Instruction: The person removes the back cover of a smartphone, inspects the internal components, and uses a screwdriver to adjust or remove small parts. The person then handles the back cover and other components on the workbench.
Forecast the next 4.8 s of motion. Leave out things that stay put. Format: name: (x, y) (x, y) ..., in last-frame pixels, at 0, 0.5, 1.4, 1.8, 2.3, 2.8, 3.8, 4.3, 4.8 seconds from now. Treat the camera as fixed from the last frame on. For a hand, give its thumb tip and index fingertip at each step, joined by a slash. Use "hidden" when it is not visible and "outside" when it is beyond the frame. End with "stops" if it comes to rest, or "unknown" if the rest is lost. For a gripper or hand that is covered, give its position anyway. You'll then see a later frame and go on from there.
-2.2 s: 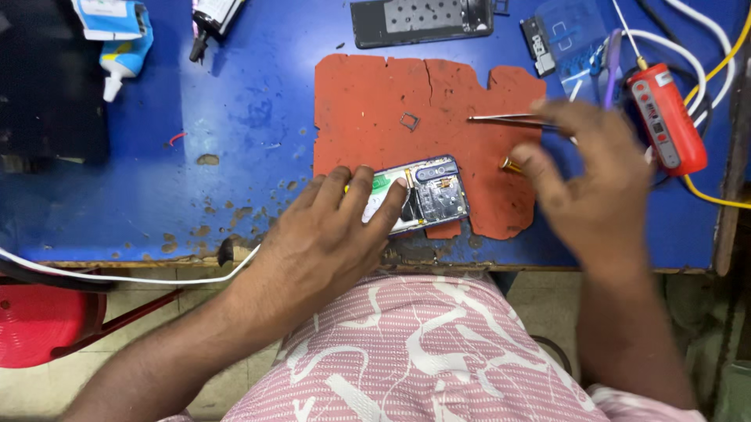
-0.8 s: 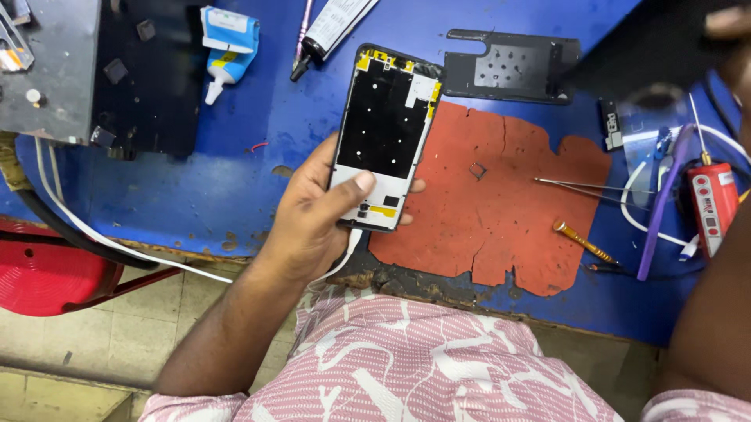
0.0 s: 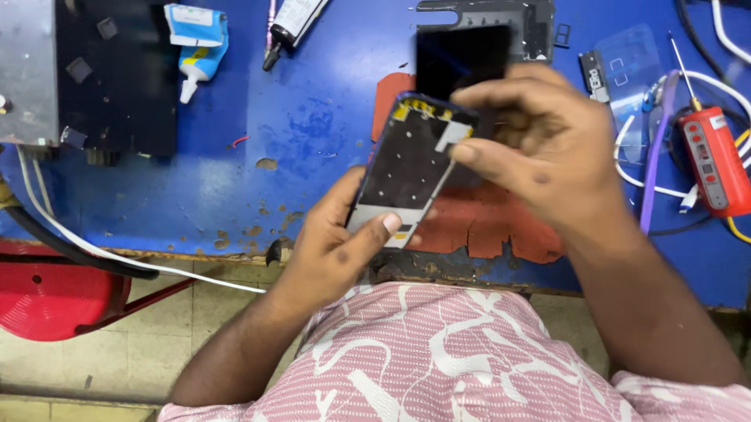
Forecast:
opened blue smartphone body: (411, 171) (412, 182) (417, 186) (418, 191) (418, 221) (417, 224) (410, 230) stops
black phone display panel with pale back: (461, 76) (433, 101) (430, 112) (428, 115) (576, 121) (632, 145) (616, 170) (595, 184) (587, 194)
left hand: (394, 215)/(404, 175) (395, 223)/(406, 192) (399, 227)/(406, 194) (397, 232)/(408, 204) (399, 252)/(419, 208) (400, 251)/(424, 217) (393, 279)/(422, 222) (393, 270)/(419, 224) (392, 269)/(419, 225)
right hand: (468, 152)/(473, 104) (454, 150)/(453, 134) (453, 157)/(453, 142) (453, 160)/(450, 145) (589, 151)/(595, 129) (653, 146)/(674, 138) (641, 186)/(650, 155) (614, 192)/(612, 187) (602, 194)/(605, 197)

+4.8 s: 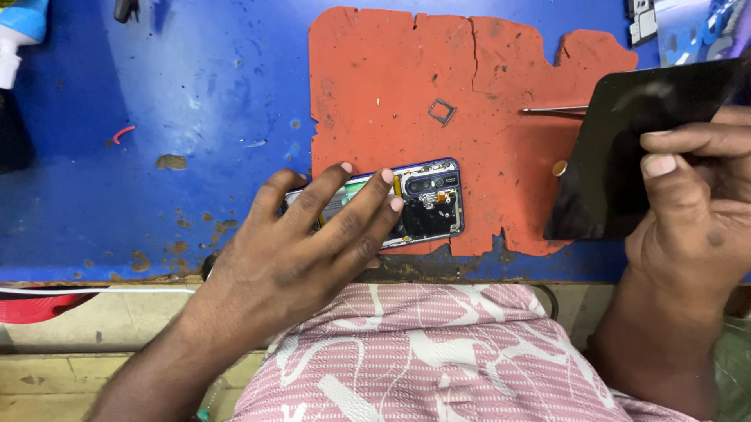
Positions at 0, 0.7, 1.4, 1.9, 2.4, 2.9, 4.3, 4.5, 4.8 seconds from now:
opened blue smartphone body: (378, 206) (394, 200) (378, 101) (387, 95) (391, 95) (392, 91) (236, 142) (224, 144) (218, 149)
black phone display panel with pale back: (630, 150) (636, 145) (628, 143) (620, 146) (621, 145) (621, 143) (471, 298) (451, 255) (479, 255)
left hand: (362, 260)/(393, 205) (367, 252)/(396, 189) (411, 126)/(347, 75) (425, 108)/(366, 59) (405, 107)/(370, 58) (427, 131)/(371, 58) (209, 172)/(206, 72) (201, 176)/(206, 76) (230, 195)/(209, 85)
right hand: (655, 153)/(656, 154) (657, 149)/(664, 151) (650, 144)/(659, 150) (643, 150)/(649, 152) (649, 144)/(651, 149) (642, 141)/(647, 146) (473, 243)/(488, 236) (478, 235)/(473, 245) (500, 238)/(501, 248)

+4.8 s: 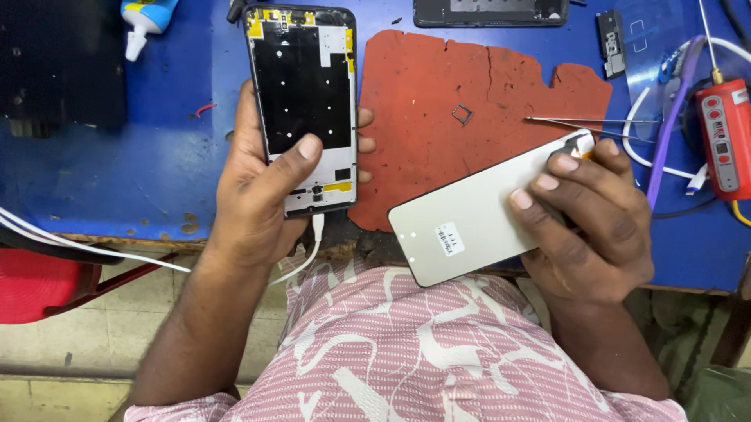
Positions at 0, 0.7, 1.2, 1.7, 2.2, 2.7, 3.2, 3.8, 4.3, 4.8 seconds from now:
opened blue smartphone body: (303, 111) (337, 110) (333, 105) (334, 103) (337, 101) (336, 105) (376, 131) (375, 152) (387, 163) (392, 162)
black phone display panel with pale back: (493, 211) (409, 117) (388, 120) (388, 126) (382, 123) (376, 120) (381, 131) (377, 155) (390, 167) (395, 166)
left hand: (313, 140)/(299, 69) (274, 128)/(337, 83) (287, 134)/(347, 90) (288, 146)/(350, 90) (323, 151)/(360, 91) (371, 167)/(366, 99) (369, 171)/(363, 103) (341, 100)/(368, 77) (366, 109)/(385, 92) (381, 115)/(392, 102)
right hand: (508, 198)/(510, 202) (397, 188)/(408, 129) (386, 186)/(397, 126) (380, 192)/(396, 124) (379, 191)/(416, 106) (380, 188)/(411, 103) (403, 185)/(389, 172) (391, 205)/(393, 202) (410, 184)/(411, 189) (432, 162)/(441, 135)

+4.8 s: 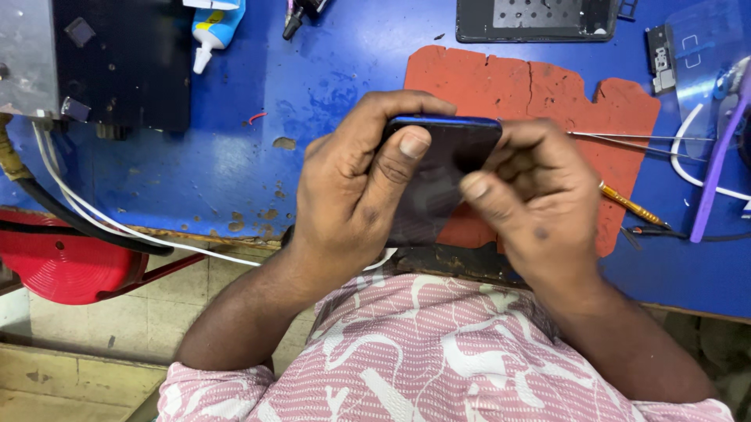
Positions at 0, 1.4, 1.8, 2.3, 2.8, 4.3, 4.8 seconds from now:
opened blue smartphone body: (429, 178) (458, 199) (465, 207) (473, 205) stops
left hand: (422, 136)/(433, 122) (441, 214)/(464, 184) (409, 251)/(424, 189) (399, 239)/(414, 207) (408, 238)/(420, 204) (414, 235)/(430, 202) (416, 233)/(436, 202)
right hand: (469, 179)/(479, 153) (516, 217)/(529, 220) (512, 239)/(515, 239) (522, 238)/(513, 231) (505, 241)/(498, 231) (455, 263)/(432, 242) (458, 265)/(435, 241)

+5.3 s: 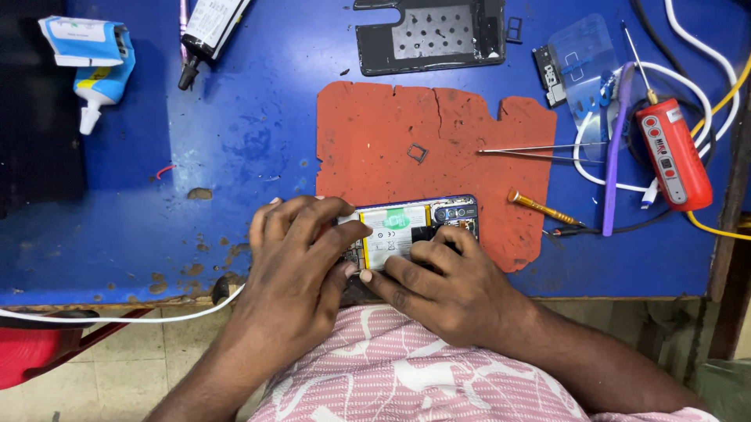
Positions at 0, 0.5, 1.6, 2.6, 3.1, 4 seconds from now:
left hand: (343, 268)/(364, 231) (332, 263)/(358, 223) (337, 265)/(364, 227) (339, 297)/(346, 280) (344, 293)/(350, 274) (351, 291)/(345, 287)

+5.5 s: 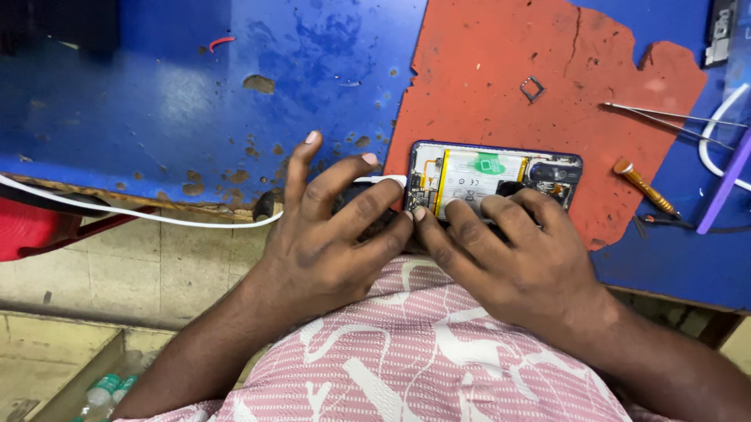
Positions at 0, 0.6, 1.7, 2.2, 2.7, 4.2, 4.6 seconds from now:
opened blue smartphone body: (493, 183) (491, 183) (476, 109) (511, 157) (529, 159) (633, 152) (623, 149)
black phone display panel with pale back: hidden hidden (483, 113) (512, 162) (530, 166) (638, 157) (629, 154)
white charging cable: (194, 224) (194, 224) (194, 224) (194, 224) (194, 224) (200, 171) (200, 172)
left hand: (394, 238)/(401, 225) (449, 244)/(471, 165) (453, 149)/(440, 135) (480, 195)/(473, 166) (460, 198)/(456, 176) (535, 240)/(542, 216) (520, 231)/(523, 211)
right hand: (453, 248)/(430, 215) (612, 196)/(613, 201) (610, 208)/(619, 197) (559, 159)/(556, 130) (596, 174)/(617, 138) (699, 137)/(669, 119) (689, 138)/(655, 125)

